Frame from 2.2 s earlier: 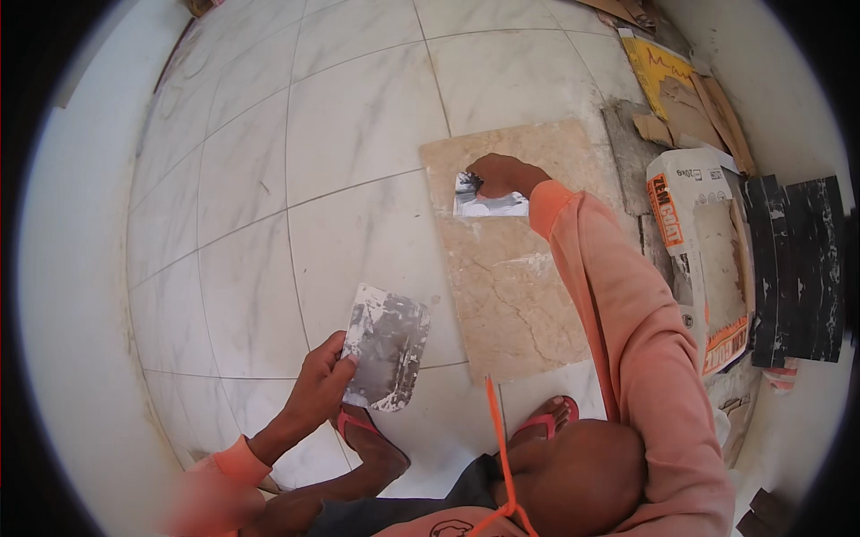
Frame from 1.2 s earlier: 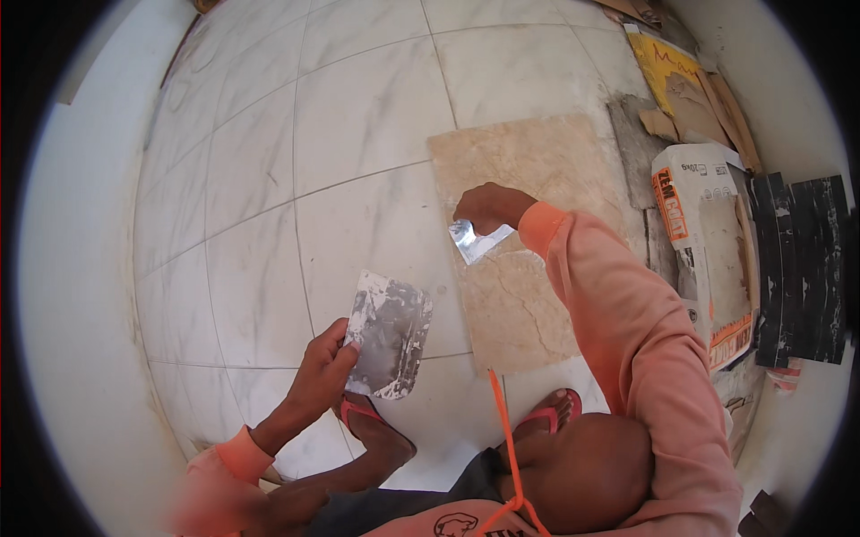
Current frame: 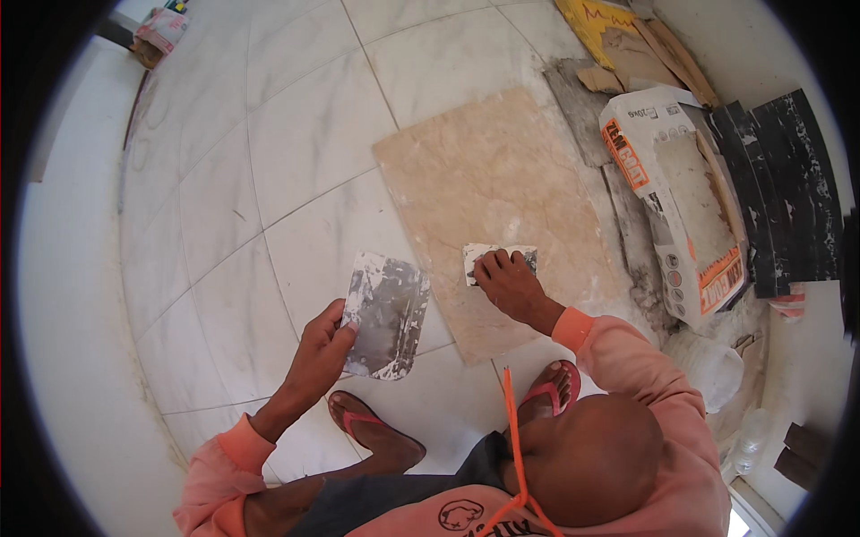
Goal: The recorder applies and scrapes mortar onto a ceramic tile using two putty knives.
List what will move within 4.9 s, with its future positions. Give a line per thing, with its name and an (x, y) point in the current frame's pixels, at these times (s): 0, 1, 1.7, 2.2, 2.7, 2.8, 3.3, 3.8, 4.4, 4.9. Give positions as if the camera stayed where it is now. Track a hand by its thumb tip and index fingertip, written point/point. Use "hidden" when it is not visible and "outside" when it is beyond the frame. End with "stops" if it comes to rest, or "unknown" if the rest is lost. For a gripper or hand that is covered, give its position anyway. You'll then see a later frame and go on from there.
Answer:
gray steel putty knife with rounded corners: (386, 317) (474, 270) (471, 269) (466, 268) stops
putty knife with black grip: (500, 263) (527, 280) (514, 300) (514, 291) (499, 293) (497, 293) (500, 296) (512, 300) (507, 293) (510, 293)
left hand: (354, 324)/(367, 314) (454, 267)/(459, 256) (453, 254)/(455, 257) (448, 267)/(441, 245) (465, 270)/(461, 265) (457, 266)/(455, 262) (470, 269)/(470, 272) (465, 266)/(466, 271) stops
right hand: (491, 283)/(484, 266) (532, 280)/(535, 279) (518, 298)/(525, 297) (521, 305)/(519, 290) (508, 316)/(501, 295) (509, 316)/(502, 294) (506, 315)/(501, 288) (511, 314)/(496, 289) (506, 311)/(498, 285) (505, 304)/(501, 288)

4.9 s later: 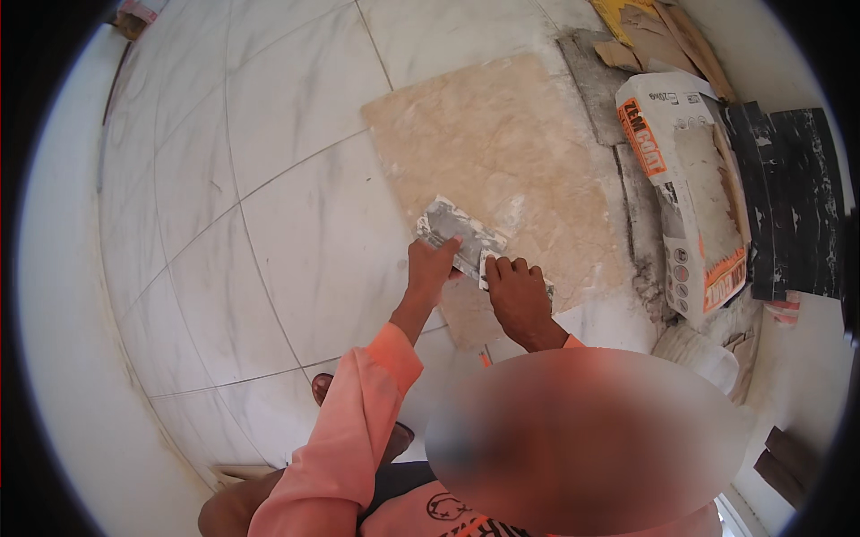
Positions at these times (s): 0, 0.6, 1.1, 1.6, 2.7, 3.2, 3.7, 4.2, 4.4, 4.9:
gray steel putty knife with rounded corners: (460, 236) (458, 235) (455, 236) (466, 237) (465, 244) (470, 241) (472, 241) (469, 242) (469, 244) (468, 257)
putty knife with black grip: (508, 273) (514, 256) (491, 285) (499, 262) (488, 262) (486, 258) (488, 254) (489, 248) (492, 249) (484, 242)
left hand: (459, 237)/(458, 241) (459, 235)/(458, 238) (451, 237)/(452, 249) (464, 237)/(458, 259) (476, 261)/(480, 256) (478, 266)/(485, 257) (478, 268)/(483, 264) (476, 268)/(481, 268) (482, 272)/(486, 270) (491, 273)/(493, 272)
right hand: (501, 285)/(498, 267) (508, 269)/(504, 247) (490, 300)/(478, 275) (498, 289)/(491, 263) (491, 278)/(490, 261) (487, 277)/(485, 253) (476, 283)/(476, 250) (480, 276)/(476, 247) (482, 276)/(481, 248) (485, 268)/(485, 247)

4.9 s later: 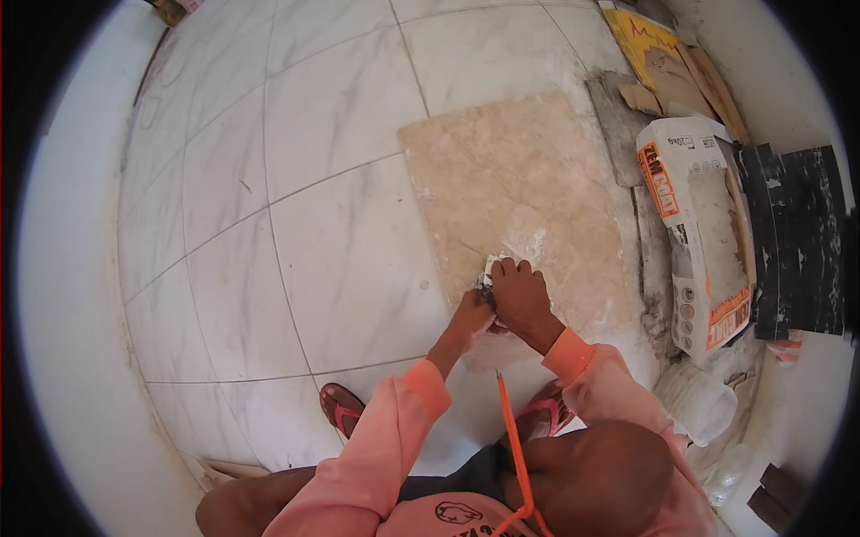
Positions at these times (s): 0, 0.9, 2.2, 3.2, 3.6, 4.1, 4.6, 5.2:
gray steel putty knife with rounded corners: (486, 283) (494, 283) (529, 249) (490, 281) (491, 285) (489, 285) (490, 285) (495, 277)
putty knife with black grip: (503, 270) (512, 265) (577, 287) (521, 319) (524, 301) (522, 296) (519, 297) (512, 317)
left hand: (507, 300)/(508, 299) (505, 298)/(508, 298) (483, 252)/(473, 202) (481, 293)/(493, 294) (487, 291)/(500, 294) (488, 293)/(501, 293) (488, 292)/(496, 286) (479, 285)/(495, 286)
right hand: (501, 295)/(503, 275) (510, 294)/(515, 271) (570, 272)/(569, 255) (529, 333)/(521, 306) (533, 319)/(526, 293) (529, 318)/(524, 294) (524, 320)/(523, 302) (524, 336)/(512, 309)

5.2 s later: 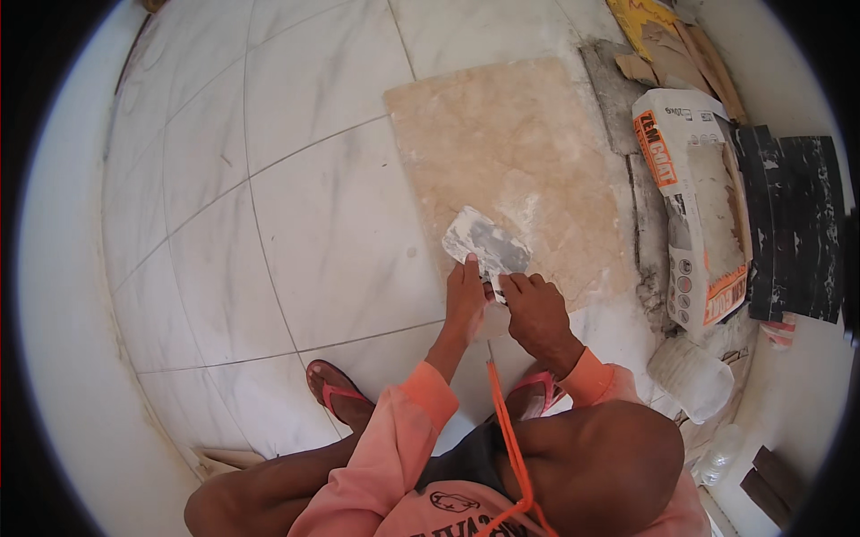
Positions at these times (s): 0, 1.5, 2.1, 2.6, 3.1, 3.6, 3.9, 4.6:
gray steel putty knife with rounded corners: (486, 246) (505, 268) (505, 270) (506, 267) (502, 267) (499, 265) (498, 266) (490, 260)
putty knife with black grip: (505, 287) (520, 304) (519, 317) (522, 301) (525, 310) (526, 317) (522, 316) (537, 320)
left hand: (470, 254)/(486, 255) (490, 256)/(502, 264) (486, 262)/(498, 268) (489, 261)/(501, 267) (485, 261)/(494, 262) (482, 258)/(493, 259) (480, 259)/(490, 258) (475, 246)/(483, 249)
right hand: (518, 307)/(505, 278) (535, 322)/(521, 294) (534, 337)/(522, 307) (535, 325)/(525, 295) (539, 325)/(528, 299) (542, 332)/(530, 306) (536, 334)/(525, 306) (551, 334)/(539, 307)

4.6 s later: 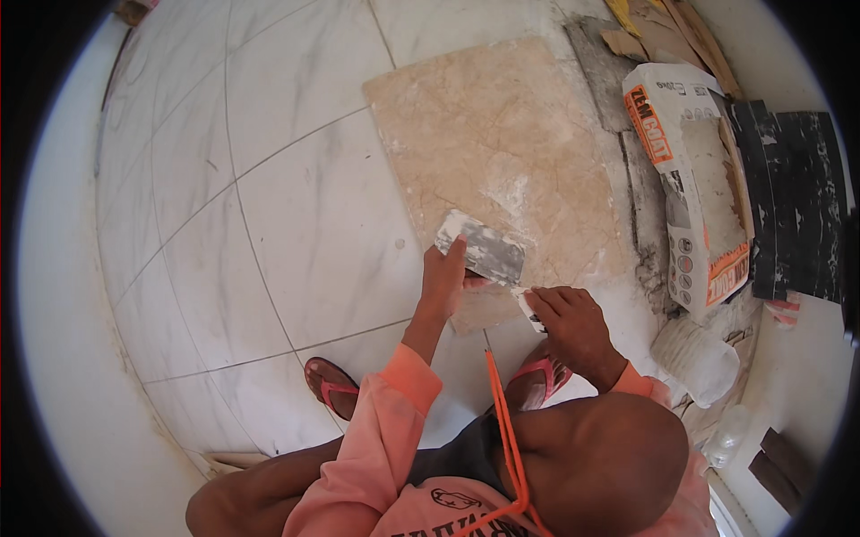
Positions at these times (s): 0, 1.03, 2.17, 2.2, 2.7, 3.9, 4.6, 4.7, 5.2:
gray steel putty knife with rounded corners: (481, 247) (477, 249) (487, 240) (489, 240) (483, 256) stops
putty knife with black grip: (532, 307) (512, 311) (509, 287) (510, 286) (492, 284) (487, 257) (486, 252) (490, 245) (484, 251)
left hand: (464, 234)/(474, 236) (463, 234)/(472, 242) (473, 256)/(479, 249) (475, 260)/(481, 249) (491, 284)/(492, 270) (503, 289)/(506, 273) (510, 288)/(507, 270) stops
right hand: (547, 321)/(533, 294) (525, 324)/(506, 299) (519, 302)/(500, 278) (519, 300)/(501, 277) (511, 300)/(492, 275) (493, 285)/(487, 256) (494, 277)/(494, 260) (495, 275)/(498, 257) (494, 278)/(488, 254)

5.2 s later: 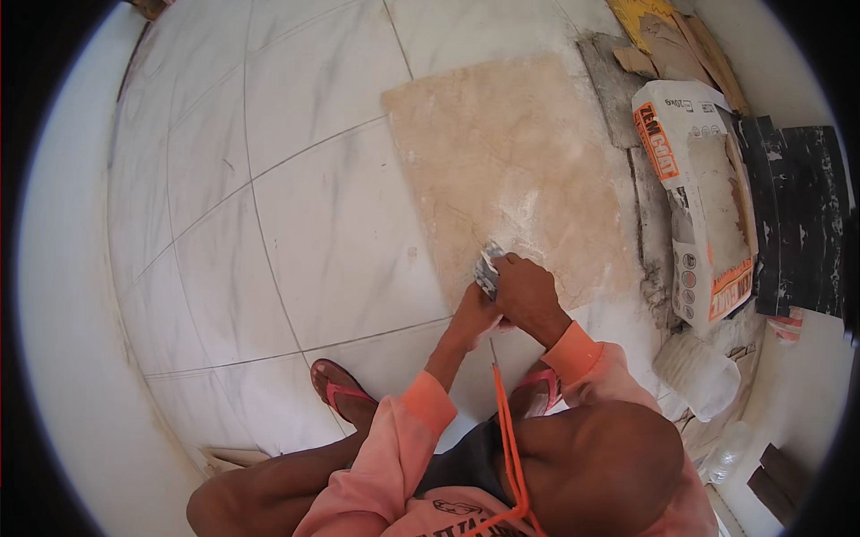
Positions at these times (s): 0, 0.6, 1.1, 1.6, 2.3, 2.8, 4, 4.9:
gray steel putty knife with rounded corners: (488, 273) (484, 241) (485, 266) (477, 275) (479, 275) (477, 274) (523, 240) (566, 236)
putty knife with black grip: (493, 263) (586, 252) (510, 283) (503, 285) (510, 282) (504, 286) (512, 228) (515, 227)
left hand: (515, 295)/(513, 280) (483, 259)/(479, 257) (495, 286)/(495, 281) (494, 295)/(494, 286) (494, 293)/(494, 287) (494, 297)/(493, 291) (541, 290)/(526, 262) (496, 237)/(521, 247)
right hand: (503, 290)/(498, 267) (585, 228)/(593, 252) (520, 304)/(514, 279) (511, 301)/(511, 286) (515, 304)/(516, 291) (504, 310)/(506, 294) (525, 228)/(528, 232) (562, 261)/(553, 251)

